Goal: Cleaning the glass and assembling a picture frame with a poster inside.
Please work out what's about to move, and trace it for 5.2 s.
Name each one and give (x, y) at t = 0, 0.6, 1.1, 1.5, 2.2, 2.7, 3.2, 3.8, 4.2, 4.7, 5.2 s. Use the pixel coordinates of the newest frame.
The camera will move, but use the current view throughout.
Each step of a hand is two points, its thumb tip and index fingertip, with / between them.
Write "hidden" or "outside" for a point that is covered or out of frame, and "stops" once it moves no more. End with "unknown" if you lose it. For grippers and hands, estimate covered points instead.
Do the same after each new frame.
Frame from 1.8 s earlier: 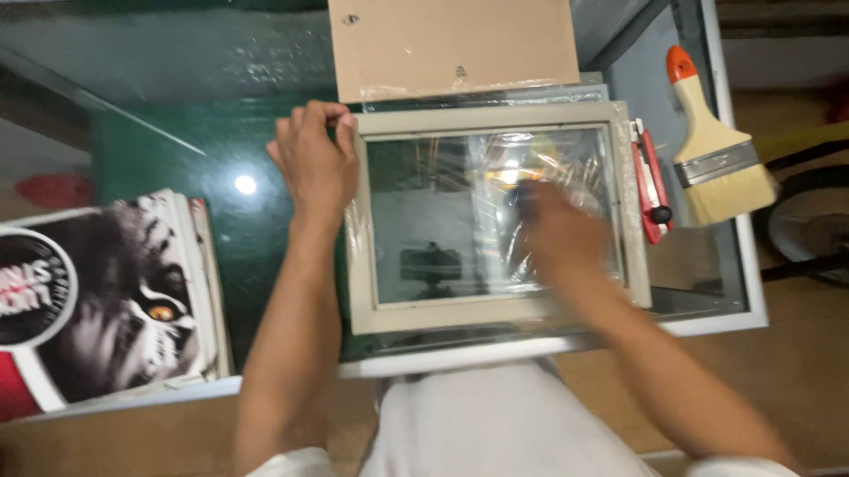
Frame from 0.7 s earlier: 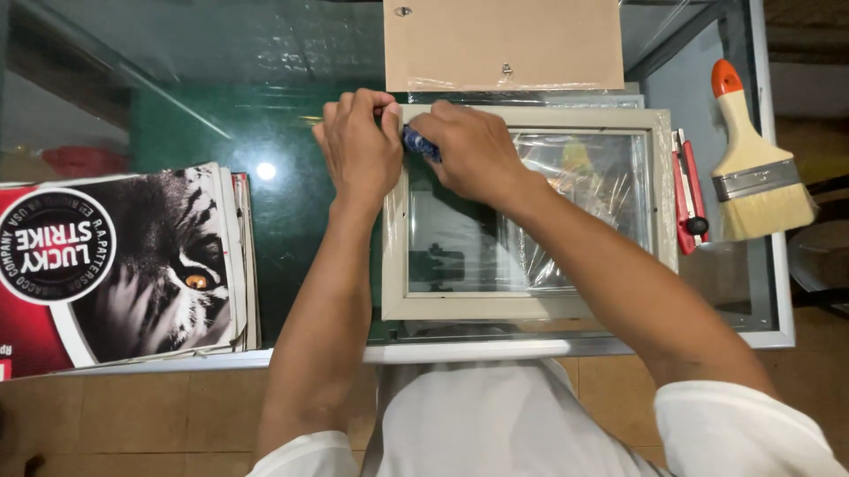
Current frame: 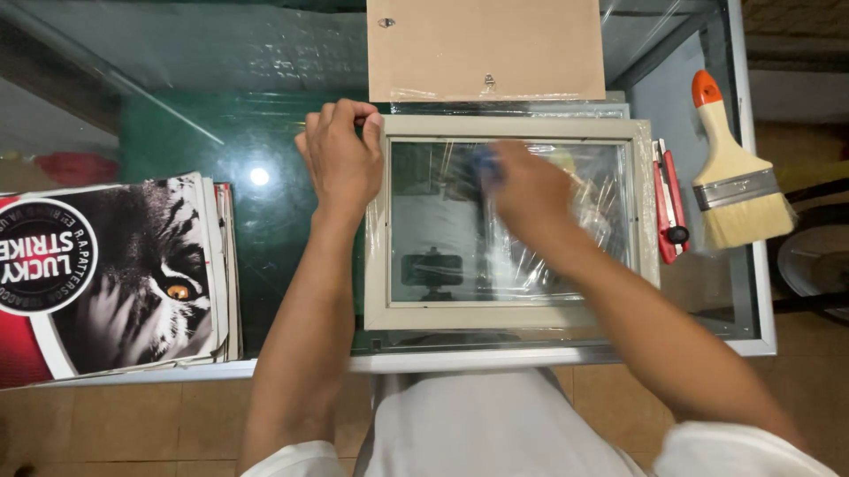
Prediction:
blue cloth: (487, 168) (394, 165) (514, 176) (552, 192) (608, 227) (407, 162) (530, 268) (430, 279) (525, 267) (608, 194) (504, 156)
right hand: (495, 173)/(498, 160) (401, 179)/(416, 167) (509, 194)/(519, 184) (545, 208)/(558, 198) (597, 236)/(612, 230) (418, 178)/(414, 164) (545, 289)/(514, 258) (476, 283)/(430, 281) (556, 279)/(503, 259) (598, 205)/(609, 191) (507, 173)/(507, 143)

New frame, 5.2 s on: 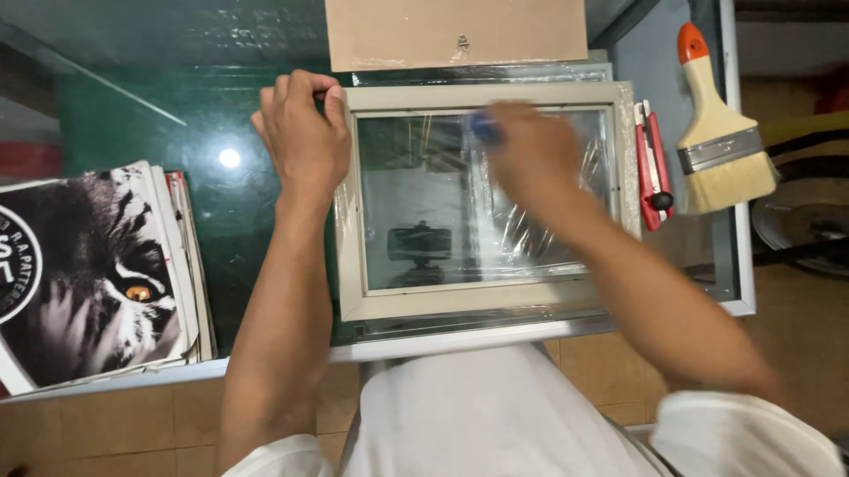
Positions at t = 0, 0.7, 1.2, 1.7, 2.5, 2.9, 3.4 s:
blue cloth: (484, 127) (623, 132) (357, 130) (380, 186) (621, 172) (713, 92) (717, 15)
cream picture frame with glass: (486, 200) (491, 198) (493, 202) (487, 199) (497, 199) stops
left hand: (335, 93)/(332, 92) (333, 91)/(333, 89) (345, 94)/(340, 95) (341, 94)/(336, 95) (333, 92)/(333, 93) (343, 92)/(338, 91) (357, 102)/(341, 90)
right hand: (488, 146)/(486, 113) (607, 149)/(624, 145) (378, 144)/(379, 129) (405, 194)/(403, 185) (612, 188)/(606, 167) (654, 112)/(664, 92) (644, 13)/outside

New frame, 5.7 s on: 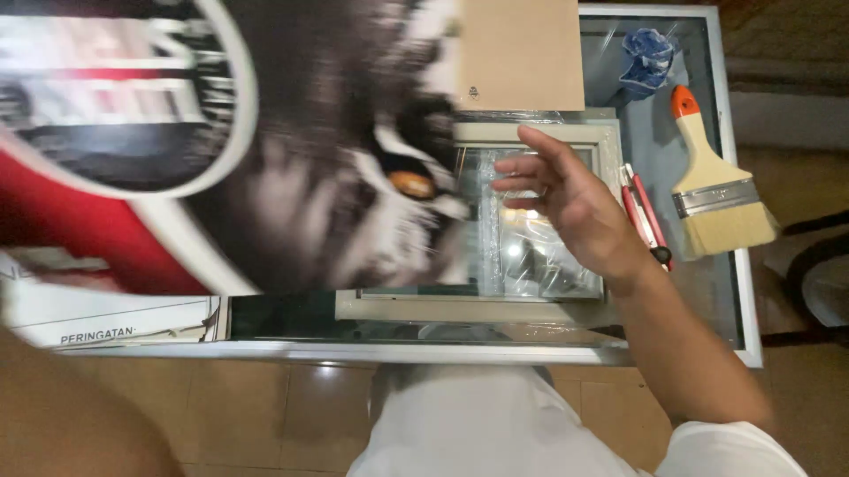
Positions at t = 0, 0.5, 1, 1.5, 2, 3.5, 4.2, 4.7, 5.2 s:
double-sided Lucky Strike and cityscape poster: (225, 139) (497, 181) (492, 213) (478, 213) (475, 202) stops
brown backing board: (517, 53) (517, 53) (517, 53) (517, 53) (517, 53) (517, 53) (517, 53) (463, 31) hidden
left hand: (8, 135)/(42, 118) (345, 182)/(343, 164) (343, 224)/(365, 222) (385, 226)/(365, 170) (434, 260)/(417, 198) (453, 95)/(452, 56) (431, 302)/(443, 247) (489, 315)/(490, 263) (486, 313)/(489, 268)
right hand: (582, 198)/(526, 134) (649, 205)/(648, 184) (612, 241)/(612, 231) (566, 224)/(582, 189) (503, 271)/(516, 205) (606, 155)/(602, 147) (569, 227)/(553, 204) (469, 19)/outside unknown

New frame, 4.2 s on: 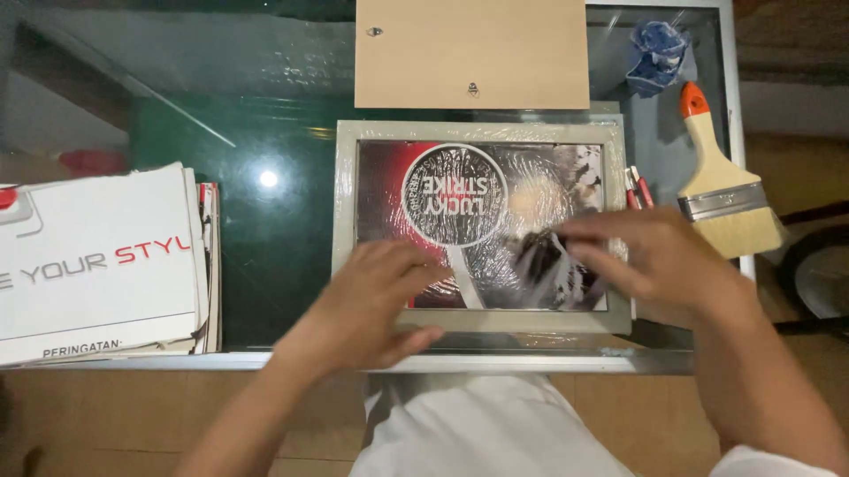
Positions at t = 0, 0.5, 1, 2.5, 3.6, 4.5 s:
brown backing board: (472, 50) (466, 43) hidden (478, 224) (479, 216) (479, 216)
left hand: (432, 330)/(443, 273) (495, 339)/(496, 285) (492, 337)/(495, 291) (403, 281)/(375, 232) (380, 141)/(384, 130) (419, 130)/(411, 133)
right hand: (577, 251)/(560, 226) (473, 31)/outside unknown

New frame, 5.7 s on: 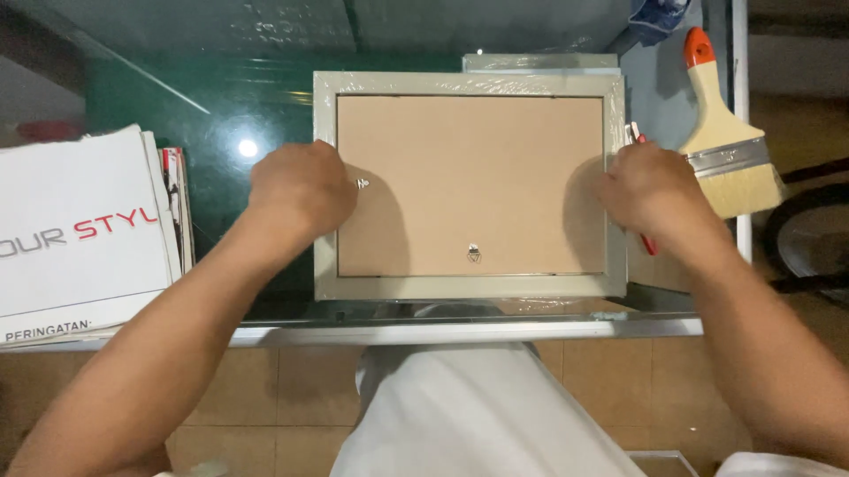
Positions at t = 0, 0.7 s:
left hand: (336, 184)/(325, 191) (364, 293)/(366, 289)
right hand: (604, 180)/(606, 199) (565, 288)/(573, 289)

